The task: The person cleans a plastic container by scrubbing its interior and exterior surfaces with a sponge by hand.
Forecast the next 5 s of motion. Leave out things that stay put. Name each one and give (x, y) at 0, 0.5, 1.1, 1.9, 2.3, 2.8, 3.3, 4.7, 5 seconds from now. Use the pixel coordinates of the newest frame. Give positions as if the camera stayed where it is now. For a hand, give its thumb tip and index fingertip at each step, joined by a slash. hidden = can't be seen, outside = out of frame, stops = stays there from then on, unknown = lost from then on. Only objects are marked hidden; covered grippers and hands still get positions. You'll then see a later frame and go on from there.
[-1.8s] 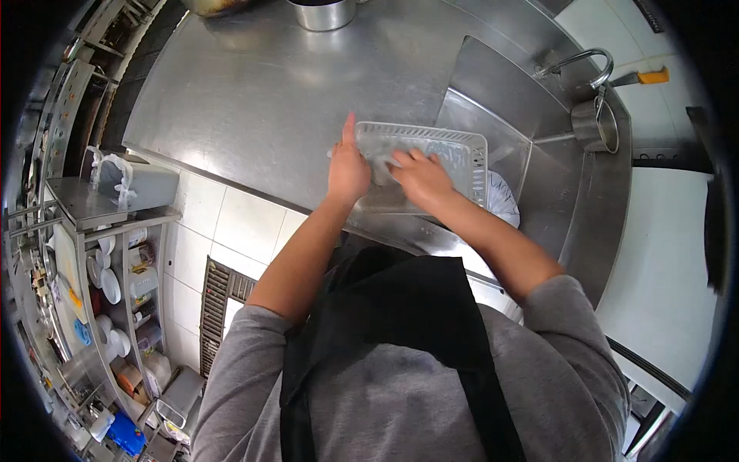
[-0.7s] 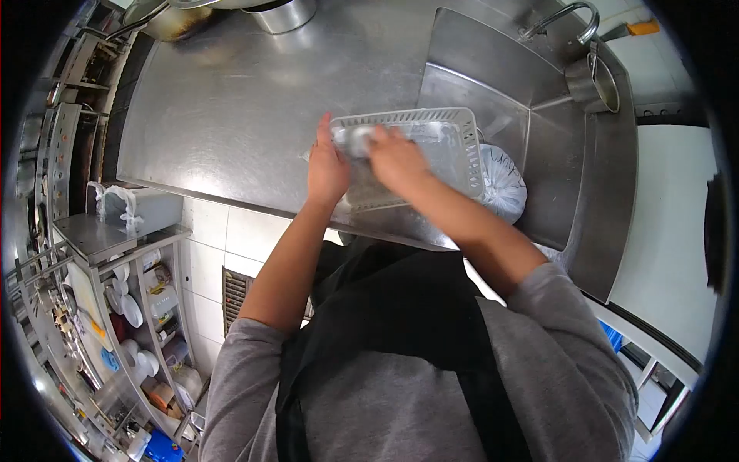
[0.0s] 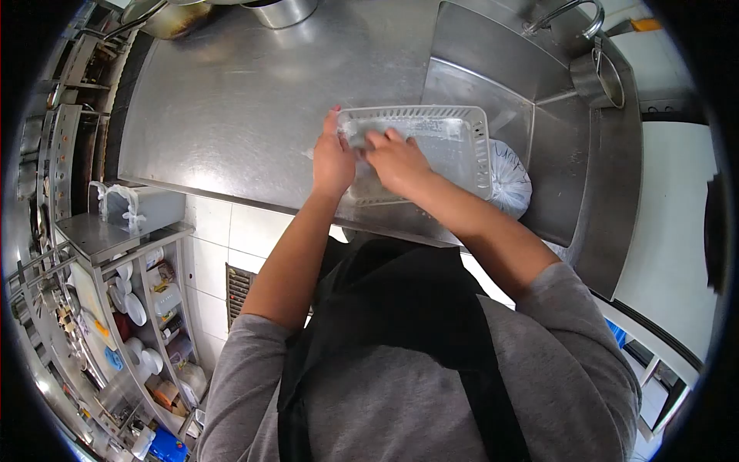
clear ribbed plastic container: (413, 154) (416, 157) (412, 145) (417, 158) (414, 166) (408, 181) (413, 170) (433, 135) (417, 124)
soapy sponge: (363, 144) (362, 185) (362, 156) (424, 109) (389, 126) (371, 163) (409, 151) (378, 147) (374, 164)
left hand: (342, 139)/(337, 108) (343, 136)/(342, 105) (342, 173)/(327, 147) (377, 142)/(393, 115) (375, 173)/(367, 142) (370, 119)/(377, 105) (356, 120)/(364, 104) (360, 133)/(360, 109) (357, 138)/(356, 120)
right hand: (376, 166)/(366, 160) (383, 190)/(367, 189) (375, 171)/(364, 159) (415, 129)/(419, 117) (386, 145)/(377, 130) (361, 193)/(353, 188) (414, 166)/(415, 150) (372, 164)/(370, 154) (378, 188)/(372, 178)

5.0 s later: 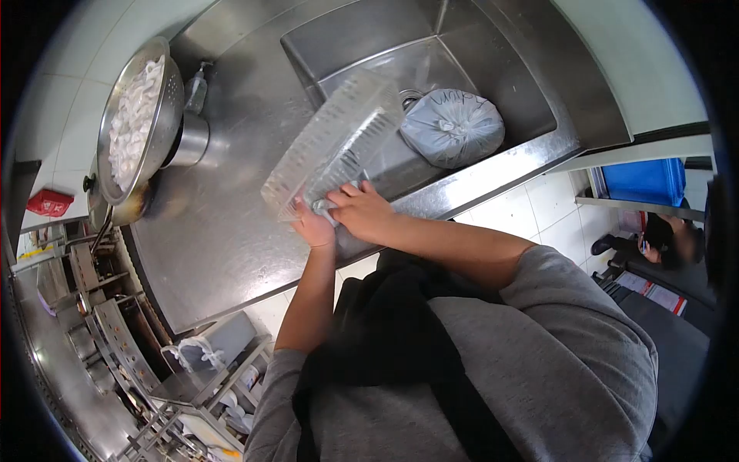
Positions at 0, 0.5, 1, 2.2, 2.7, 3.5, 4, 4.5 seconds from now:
clear ribbed plastic container: (335, 148) (339, 148) (326, 148) (315, 153) (312, 150) (279, 115) (259, 156) (267, 154)
soapy sponge: (326, 206) (314, 191) (362, 128) (342, 130) (319, 199) (298, 101) (305, 147) (319, 184)
left hand: (299, 197)/(292, 183) (305, 198)/(295, 182) (304, 208)/(294, 193) (305, 218)/(291, 207) (303, 214)/(289, 199) (268, 178)/(236, 147) (301, 203)/(269, 197) (301, 202)/(273, 197)
right hand: (341, 220)/(334, 216) (330, 214)/(329, 211) (371, 152)/(362, 139) (350, 148)/(346, 137) (339, 204)/(331, 195) (321, 115)/(310, 110) (318, 152)/(313, 149) (332, 185)/(321, 181)

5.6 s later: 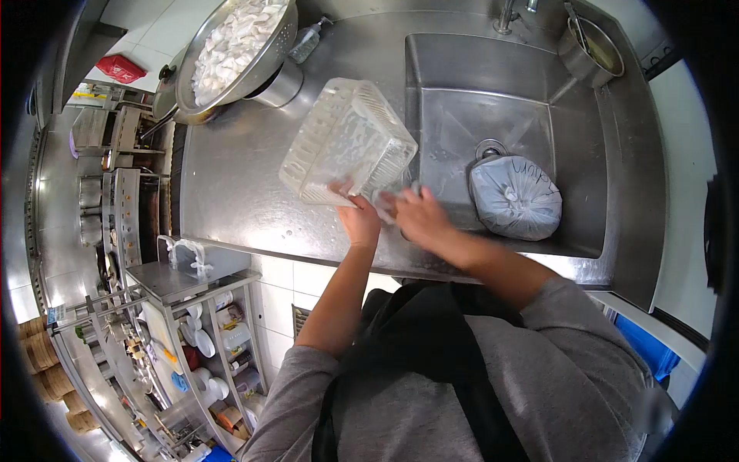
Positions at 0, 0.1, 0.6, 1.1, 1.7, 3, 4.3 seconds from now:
clear ribbed plastic container: (348, 143) (347, 144) (349, 141) (347, 145) (358, 130) (367, 169) (362, 158)
soapy sponge: (388, 208) (403, 160) (391, 194) (394, 181) (422, 134) (396, 168) (375, 173)
left hand: (352, 198)/(337, 179) (352, 198)/(338, 179) (353, 196)/(337, 179) (355, 197)/(339, 178) (298, 134)/(297, 72) (336, 224)/(312, 209) (337, 217)/(321, 197)
right hand: (400, 213)/(392, 202) (412, 186)/(405, 177) (399, 207)/(392, 189) (375, 208)/(369, 200) (403, 159)/(399, 146) (402, 187)/(399, 176) (383, 188)/(378, 179)

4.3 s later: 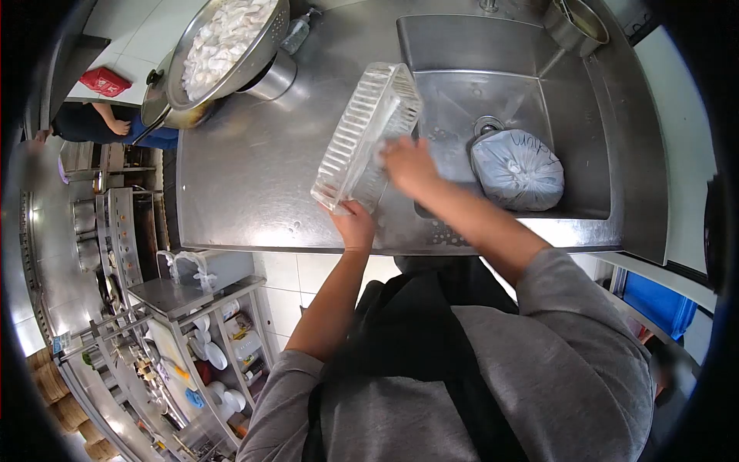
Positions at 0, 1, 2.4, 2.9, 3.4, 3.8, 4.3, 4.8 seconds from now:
clear ribbed plastic container: (367, 139) (369, 139) (340, 135) (339, 127) (342, 127) (340, 127) (354, 131) (400, 168)
soapy sponge: (382, 152) (366, 192) (380, 172) (385, 143) (377, 186) (374, 182) (373, 183) (413, 140)
left hand: (347, 201)/(328, 182) (341, 200)/(332, 187) (343, 184)/(324, 166) (346, 185)/(330, 164) (345, 182)/(329, 164) (345, 183)/(327, 163) (301, 139)/(301, 85) (349, 202)/(333, 169)
right hand: (392, 166)/(385, 158) (371, 213)/(364, 208) (387, 180)/(380, 172) (388, 162)/(385, 149) (385, 206)/(376, 193) (380, 204)/(372, 189) (385, 202)/(375, 194) (423, 150)/(417, 139)

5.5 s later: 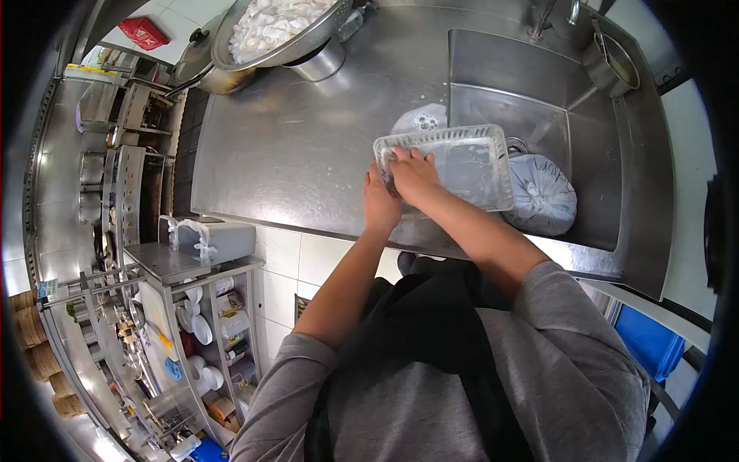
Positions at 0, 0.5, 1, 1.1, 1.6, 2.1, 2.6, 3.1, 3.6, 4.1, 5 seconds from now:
clear ribbed plastic container: (446, 171) (446, 173) (445, 171) (446, 172) (446, 171) (447, 169) (453, 164) (444, 161) (435, 165) (435, 161) (421, 164)
soapy sponge: (393, 171) (385, 168) (389, 163) (399, 156) (412, 193) (550, 203) (478, 148) (426, 175) (468, 116) (449, 134) (420, 153)
left hand: (387, 188)/(376, 156) (393, 189)/(377, 159) (390, 190)/(376, 160) (388, 189)/(376, 157) (386, 189)/(377, 158) (416, 223)/(417, 212) (411, 175)/(412, 164) (402, 175)/(404, 165) (402, 171)/(407, 165) (400, 171)/(405, 164) (347, 187)/(378, 200)
right hand: (400, 176)/(395, 167) (381, 162)/(372, 154) (394, 169)/(389, 165) (407, 170)/(402, 165) (424, 200)/(412, 196) (554, 186)/(547, 180) (483, 165)/(472, 140) (441, 191)/(424, 172) (470, 139)/(452, 120) (464, 151)/(454, 129) (429, 183)/(407, 162)

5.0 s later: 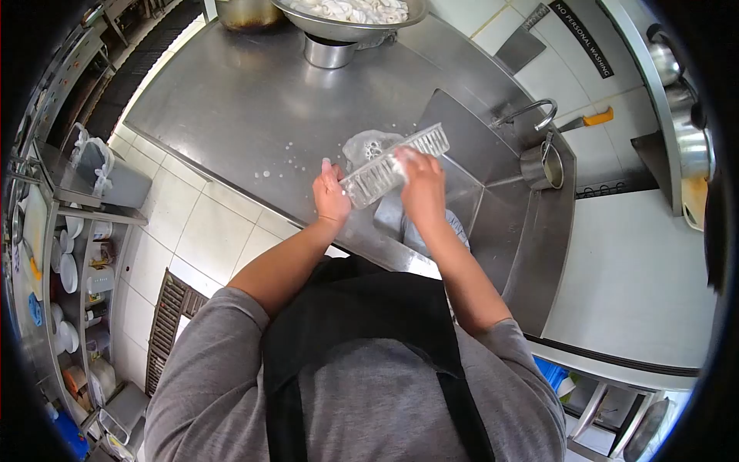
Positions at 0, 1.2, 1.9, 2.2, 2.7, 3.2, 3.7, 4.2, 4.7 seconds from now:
clear ribbed plastic container: (393, 171) (394, 163) (388, 167) (385, 163) (361, 167) (399, 162) (384, 168) stops
soapy sponge: (401, 162) (355, 187) (408, 175) (448, 153) (423, 151) (389, 163) (430, 170) (436, 166) (437, 163)
left hand: (323, 162)/(337, 186) (321, 162)/(332, 182) (319, 163)/(333, 175) (321, 166)/(326, 183) (291, 168)/(305, 164) (379, 160)/(367, 153) (372, 159)/(357, 157) (409, 186)/(423, 141) (413, 182)/(420, 143)
right hand: (396, 187)/(386, 164) (362, 208)/(353, 187) (407, 194)/(403, 167) (447, 168)/(447, 143) (423, 167)/(419, 149) (386, 180)/(385, 167) (430, 170)/(427, 157) (435, 166)/(438, 157) (432, 168)/(435, 157)

